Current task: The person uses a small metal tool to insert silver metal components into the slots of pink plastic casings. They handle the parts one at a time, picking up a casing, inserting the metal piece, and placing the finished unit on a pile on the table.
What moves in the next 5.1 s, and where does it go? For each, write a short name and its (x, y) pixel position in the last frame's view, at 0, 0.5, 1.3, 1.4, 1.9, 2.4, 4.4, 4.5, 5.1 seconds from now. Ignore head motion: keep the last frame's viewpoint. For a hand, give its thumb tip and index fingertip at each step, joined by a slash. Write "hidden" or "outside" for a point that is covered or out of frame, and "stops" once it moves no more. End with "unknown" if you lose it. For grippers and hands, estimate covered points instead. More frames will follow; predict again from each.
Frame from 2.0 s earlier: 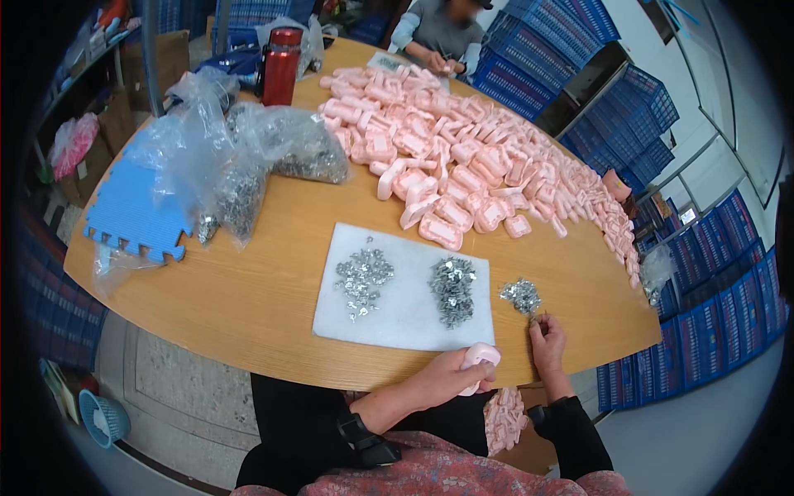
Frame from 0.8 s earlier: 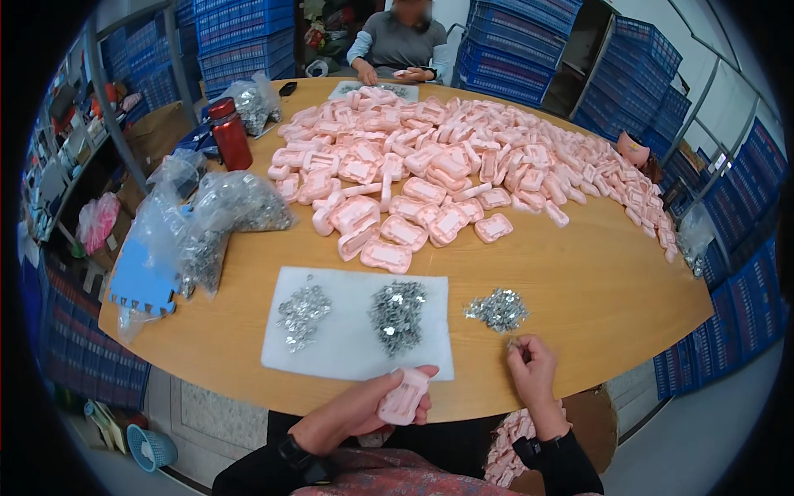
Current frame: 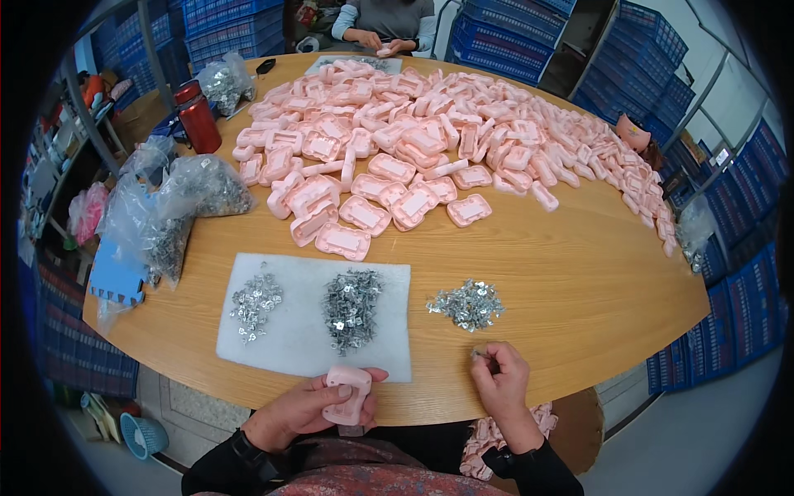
pink plastic casing: (346, 396) (341, 395) (343, 391) (345, 387) (346, 387) (346, 390) (267, 358) (269, 360) (292, 374)
small screwdriver: (493, 363) (504, 329) (475, 341) (467, 338) (429, 348) (481, 340) (302, 337) (304, 334) (292, 352)
silver metal battery contact: (476, 353) (484, 335) (449, 353) (441, 352) (402, 363) (459, 334) (287, 347) (288, 344) (285, 355)
left hand: (345, 388)/(381, 377) (346, 390)/(376, 380) (351, 385)/(380, 370) (346, 376)/(383, 364) (353, 376)/(385, 365) (353, 381)/(383, 368) (264, 339)/(294, 328) (261, 335)/(294, 329) (265, 332)/(308, 343)
right hand: (477, 357)/(484, 355) (482, 336)/(486, 346) (453, 353)/(452, 356) (445, 355)/(445, 357) (411, 368)/(411, 370) (472, 341)/(475, 339) (291, 352)/(294, 344) (292, 350)/(295, 342) (300, 359)/(301, 354)

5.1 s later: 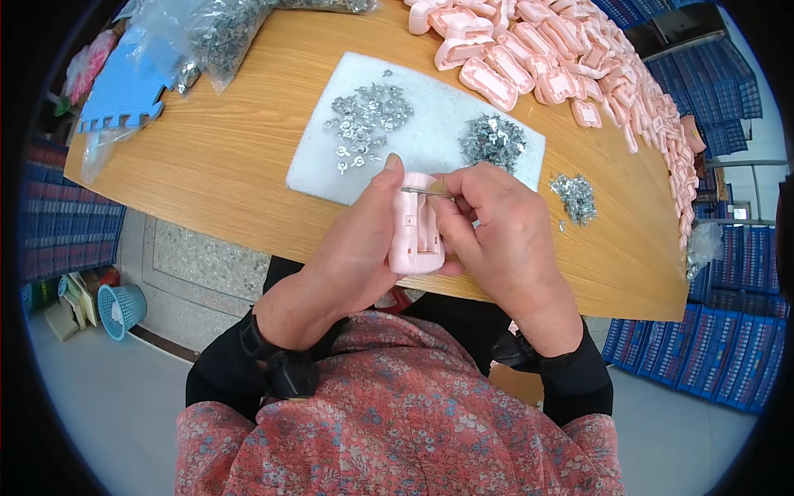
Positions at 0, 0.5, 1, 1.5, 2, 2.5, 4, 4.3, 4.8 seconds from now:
pink plastic casing: (417, 224) (411, 220) (413, 223) (412, 231) (415, 232) (442, 250) (379, 226) (380, 208) (484, 222)
small screwdriver: (437, 193) (441, 207) (479, 208) (453, 231) (507, 192) (510, 203) (477, 183) (519, 196) (528, 272)
left hand: (390, 160)/(451, 187) (384, 160)/(446, 180) (389, 162)/(446, 180) (395, 166)/(451, 191) (395, 165)/(460, 193) (441, 225)/(458, 191) (404, 185)/(439, 202) (393, 167)/(463, 188) (458, 209)/(466, 185)
right hand: (447, 206)/(452, 198) (453, 220)/(439, 189) (473, 216)/(456, 188) (477, 225)/(445, 202) (469, 204)/(461, 178) (466, 217)/(470, 198) (430, 207)/(430, 195) (468, 202)/(472, 176) (485, 266)/(507, 234)

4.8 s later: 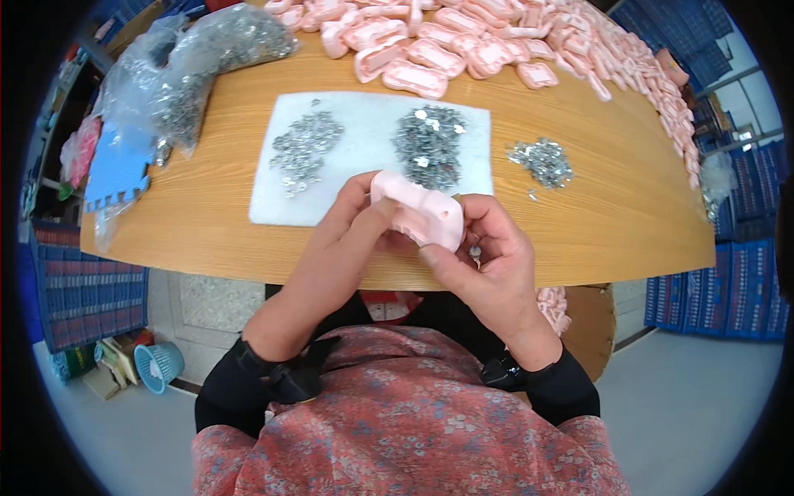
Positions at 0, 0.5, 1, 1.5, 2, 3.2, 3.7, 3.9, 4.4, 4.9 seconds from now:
pink plastic casing: (418, 211) (402, 255) (384, 240) (443, 193) (440, 194) (448, 223) (449, 241) (451, 241) (460, 253) (457, 255)
small screwdriver: (475, 250) (539, 231) (523, 161) (503, 213) (516, 209) (536, 217) (481, 221) (516, 217) (512, 215) (507, 241)
silver metal battery contact: hidden hidden hidden (478, 210) (478, 203) (494, 204) (459, 216) (461, 217) (468, 229) hidden
left hand: (388, 204)/(400, 181) (423, 239)/(440, 231) (401, 223)/(424, 212) (473, 207)/(470, 164) (473, 205)/(467, 166) (452, 177)/(485, 186) (436, 182)/(482, 205) (442, 183)/(480, 202) (453, 210)/(471, 198) (450, 232)/(466, 208)
right hand: (425, 253)/(444, 217) (502, 226)/(507, 208) (524, 167)/(527, 158) (490, 221)/(502, 208) (491, 215)/(497, 201) (507, 212)/(503, 211) (478, 224)/(487, 216) (494, 215)/(497, 202) (480, 225)/(479, 223) (475, 238)/(476, 221)

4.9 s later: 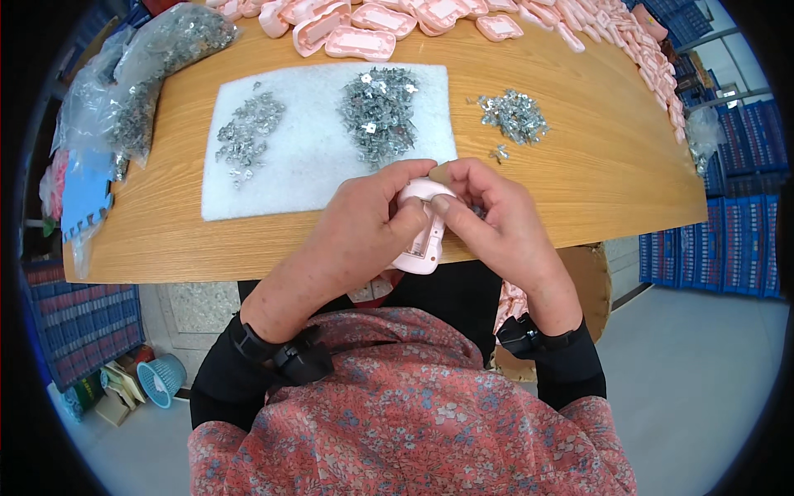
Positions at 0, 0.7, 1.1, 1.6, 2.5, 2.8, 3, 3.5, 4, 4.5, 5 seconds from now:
pink plastic casing: (421, 226) (358, 189) (356, 194) (430, 203) (471, 239) (473, 233) (472, 232) (479, 228) (487, 217) (457, 221) (429, 225)
small screwdriver: (476, 205) (389, 258) (476, 206) (522, 184) (559, 226) (559, 218) (556, 218) (556, 212) (560, 214) (526, 234) (490, 212)
left hand: (410, 201)/(426, 173) (367, 150)/(397, 148) (362, 157)/(419, 139) (363, 156)/(425, 171) (444, 246)/(459, 213) (444, 246)/(460, 207) (452, 257)/(463, 207) (449, 226)/(459, 204) (473, 239)/(468, 187) (465, 218)/(459, 175) (443, 213)/(446, 184)
right hand: (438, 205)/(439, 186) (399, 228)/(381, 208) (433, 197)/(436, 175) (465, 187)/(459, 180) (510, 234)/(503, 218) (512, 226)/(503, 213) (509, 224)/(500, 213) (512, 219)/(504, 210) (518, 215)/(508, 211) (480, 239)/(481, 227) (498, 218)/(495, 221)

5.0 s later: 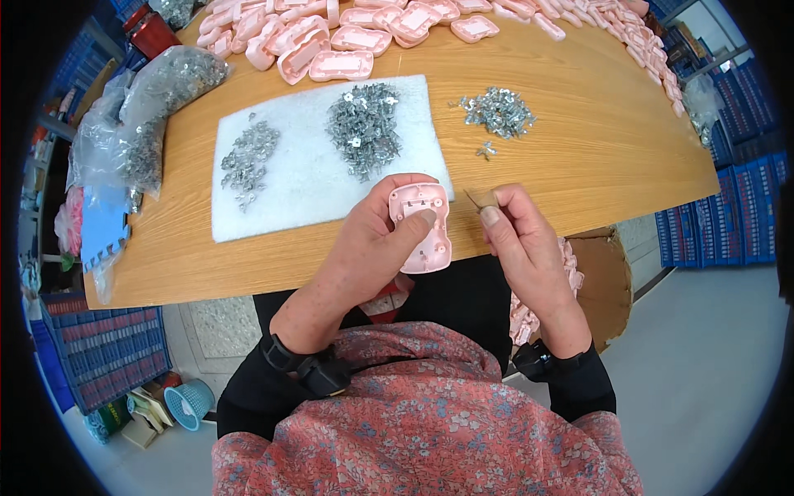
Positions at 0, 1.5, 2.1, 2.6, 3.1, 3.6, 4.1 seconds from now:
pink plastic casing: (421, 227) (433, 225) (429, 227) (431, 228) (430, 228) (429, 226) (436, 251)
small screwdriver: (479, 207) (476, 185) (450, 213) (450, 213) (451, 214) (452, 209) (472, 204)
left hand: (431, 214)/(433, 186) (425, 208)/(428, 184) (424, 210)/(426, 190) (421, 216)/(423, 189) (424, 214)/(424, 188) (422, 212)/(424, 188) (432, 229)/(442, 202)
right hand: (487, 212)/(486, 216) (480, 201)/(477, 197) (482, 238)/(465, 216) (475, 238)/(459, 213) (479, 241)/(461, 214) (481, 235)/(471, 211) (457, 224)/(459, 219)

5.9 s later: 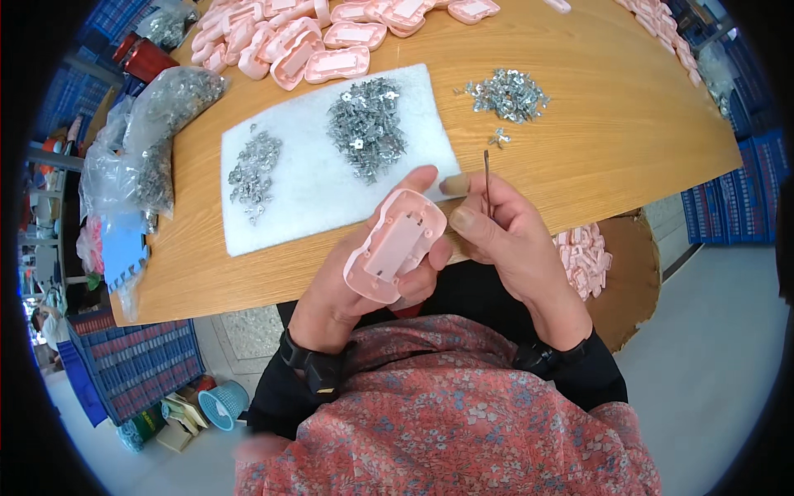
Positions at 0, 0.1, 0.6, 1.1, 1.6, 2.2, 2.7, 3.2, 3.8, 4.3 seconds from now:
pink plastic casing: (396, 246) (401, 251) (427, 232) stops
small screwdriver: (488, 186) (470, 198) (488, 179) (470, 220) (463, 225) (493, 211) (472, 210) (481, 206) (484, 197) (482, 206)
left hand: (388, 215)/(438, 184) (394, 218)/(440, 181) (434, 224)/(437, 212) (429, 220)/(432, 210) (431, 227)/(436, 217) (432, 217)/(434, 212) (423, 218)/(432, 211) (423, 217)/(434, 215) (425, 218)/(435, 209) (435, 218)/(437, 218)
right hand: (442, 219)/(437, 205) (440, 227)/(434, 222) (479, 205)/(478, 206) (491, 240)/(486, 222) (483, 236)/(485, 226) (493, 223)/(500, 216) (455, 222)/(451, 220) (456, 223)/(452, 221) (455, 210)/(449, 209) (454, 220)/(448, 214)

